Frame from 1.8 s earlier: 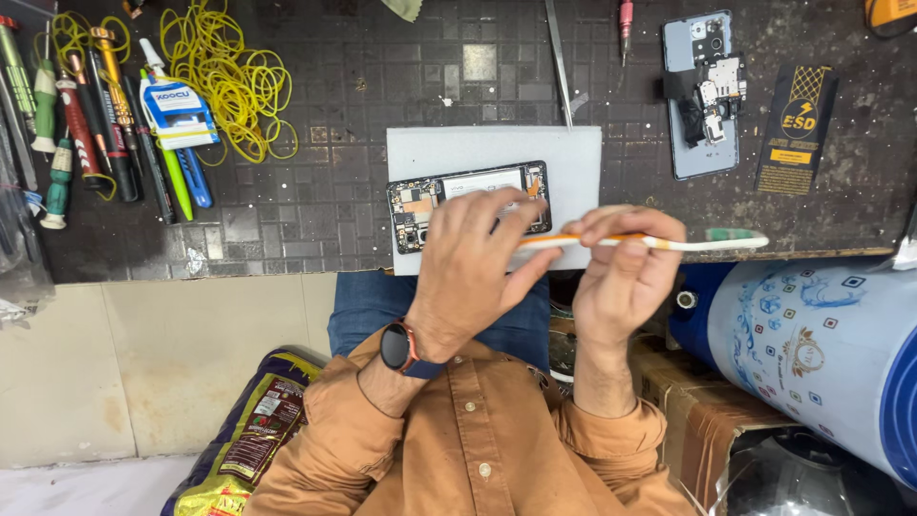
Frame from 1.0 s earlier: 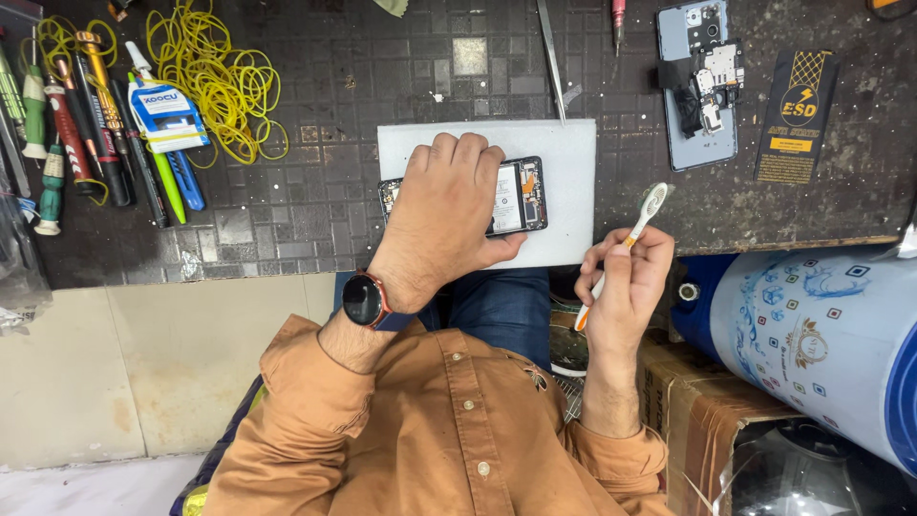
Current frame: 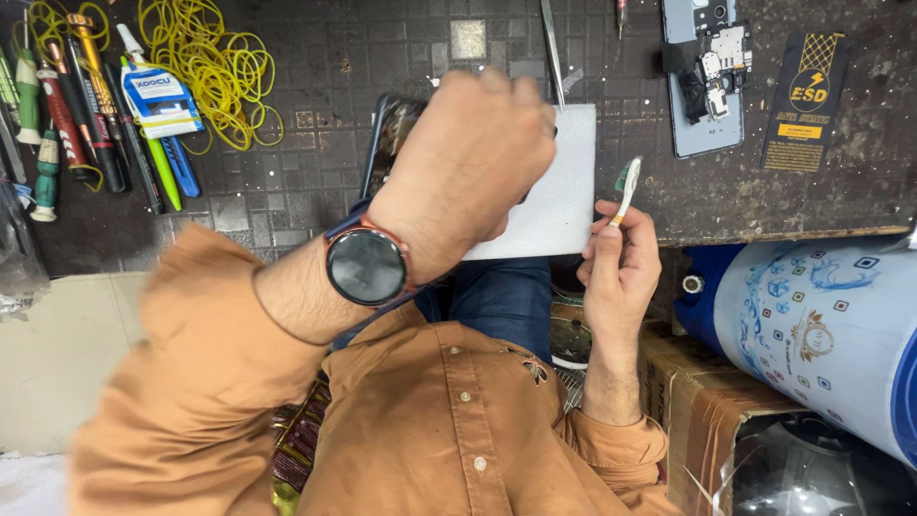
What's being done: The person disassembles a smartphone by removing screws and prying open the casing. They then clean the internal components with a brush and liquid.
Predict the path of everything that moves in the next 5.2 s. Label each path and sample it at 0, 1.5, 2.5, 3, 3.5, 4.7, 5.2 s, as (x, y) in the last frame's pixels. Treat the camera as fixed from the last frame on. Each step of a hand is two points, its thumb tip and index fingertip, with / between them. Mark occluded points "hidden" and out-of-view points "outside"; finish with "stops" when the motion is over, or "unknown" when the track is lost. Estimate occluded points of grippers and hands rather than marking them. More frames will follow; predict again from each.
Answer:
orange and white toothbrush: (613, 225) (617, 220) (591, 278) (590, 277) (573, 269) (569, 272) (590, 269)
opened smartphone with exposed battery: (451, 155) (536, 212) stops
left hand: (488, 183)/(500, 142) (551, 244)/(607, 112) (535, 234)/(575, 173) stops
right hand: (609, 224)/(602, 210) (617, 217)/(612, 187) (581, 280)/(610, 263) (576, 280)/(622, 271) (562, 272)/(608, 262) (561, 272)/(602, 256) (573, 273)/(597, 245)

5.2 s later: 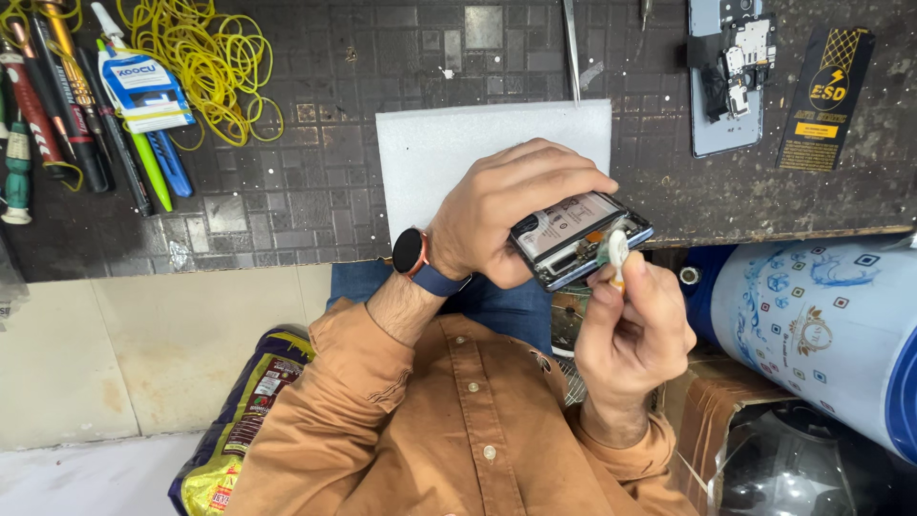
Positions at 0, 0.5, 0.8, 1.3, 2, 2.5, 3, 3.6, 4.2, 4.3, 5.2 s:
orange and white toothbrush: (616, 282) (613, 291) (628, 294) (668, 294) (645, 270) (598, 263) (515, 258) (504, 271) (603, 401) (597, 389) (548, 316)
opened smartphone with exposed battery: (566, 226) (568, 237) (585, 236) (496, 179) (494, 179) (489, 195) stops
white plastic bottle: hidden hidden hidden hidden hidden hidden hidden hidden (680, 400) (676, 414) (601, 377)
small white bottle cap: hidden hidden hidden hidden hidden hidden hidden hidden (791, 475) (818, 475) outside
left hand: (553, 249)/(599, 183) (562, 251)/(605, 186) (577, 249)/(623, 181) (540, 218)/(529, 127) (551, 235)/(527, 129) (569, 289)/(580, 250) (526, 280)/(526, 293) (535, 301)/(522, 299) (660, 428)/(616, 369) (647, 453)/(614, 375) (574, 443)/(559, 340)
right hand: (596, 285)/(627, 259) (599, 292)/(626, 265) (620, 304)/(661, 276) (678, 297)/(690, 271) (645, 273)/(659, 252) (582, 273)/(600, 251) (840, 81)/(888, 3) unknown

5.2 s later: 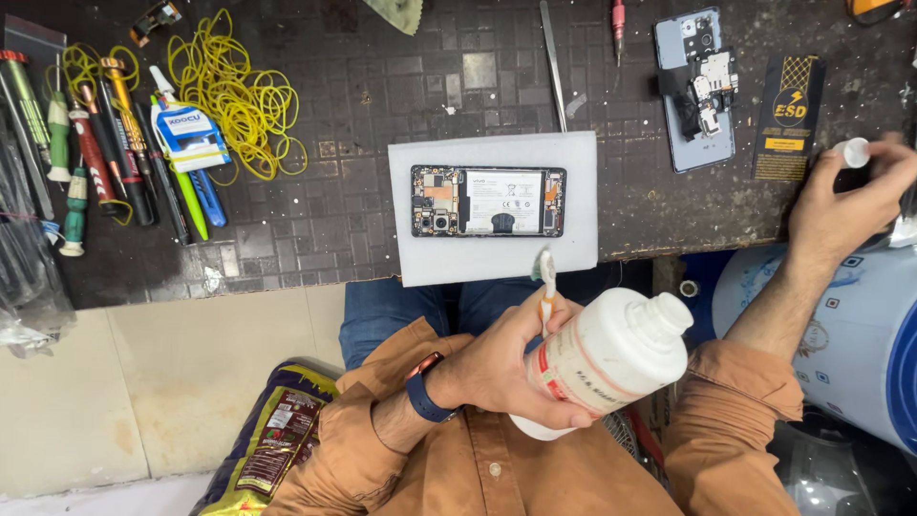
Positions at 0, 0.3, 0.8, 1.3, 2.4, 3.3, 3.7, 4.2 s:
orange and white toothbrush: (546, 310) (538, 298) (532, 309) (520, 309) (551, 317) (559, 315) stops
white plastic bottle: (598, 361) (600, 334) (629, 354) (718, 210) (719, 138) (701, 140) (703, 145) (702, 148)
left hand: (578, 423)/(557, 332) (609, 392)/(563, 312) (547, 338)/(548, 313) (534, 326)/(548, 327) (574, 334)/(571, 328) (584, 333)/(579, 328) (586, 336)/(581, 326) (591, 339)/(588, 327)
right hand: (837, 168)/(873, 162) (759, 308)/(727, 248) (632, 404)/(636, 292) (638, 235)/(737, 202) (646, 197)/(637, 182) (658, 195)/(639, 177) (659, 198)/(647, 181) (655, 200)/(649, 180)

